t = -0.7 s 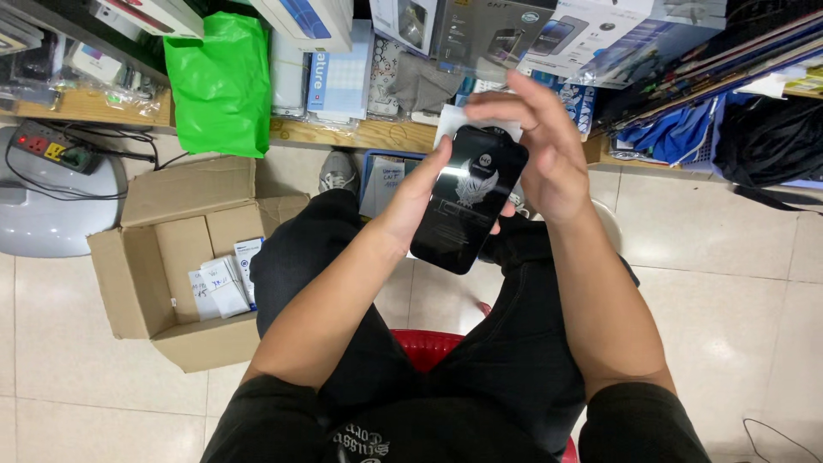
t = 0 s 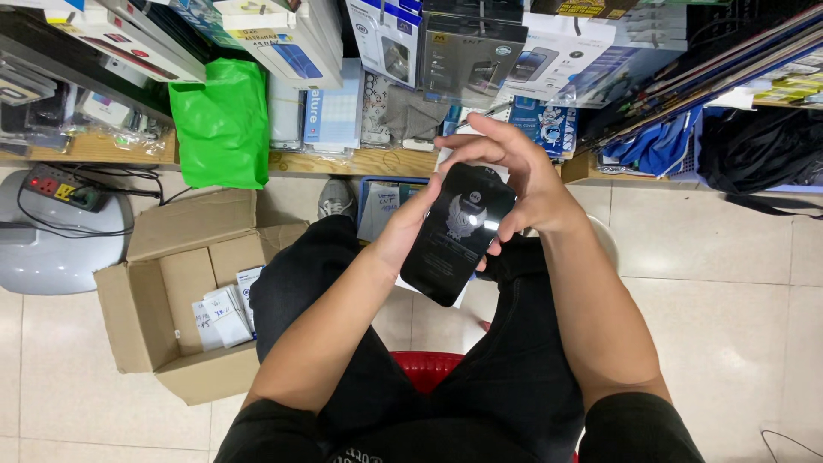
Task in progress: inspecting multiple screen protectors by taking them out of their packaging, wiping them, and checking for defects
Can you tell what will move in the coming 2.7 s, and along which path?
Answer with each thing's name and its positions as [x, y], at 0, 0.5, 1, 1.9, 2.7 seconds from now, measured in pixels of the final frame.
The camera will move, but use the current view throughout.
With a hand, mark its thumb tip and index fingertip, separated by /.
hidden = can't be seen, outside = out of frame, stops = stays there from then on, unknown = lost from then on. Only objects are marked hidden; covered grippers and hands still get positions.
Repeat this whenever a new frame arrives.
black screen protector: [458, 233] [543, 159] [505, 190] [494, 192] [494, 199]
white paper sleeve with handwriting: [447, 212] [427, 192] [416, 180] [418, 182] [420, 196]
left hand: [437, 170]/[495, 206] [413, 156]/[431, 158] [409, 146]/[419, 152] [427, 166]/[419, 143] [432, 191]/[434, 156]
right hand: [505, 251]/[469, 114] [620, 108]/[555, 72] [520, 154]/[464, 130] [495, 168]/[456, 132] [484, 181]/[451, 152]

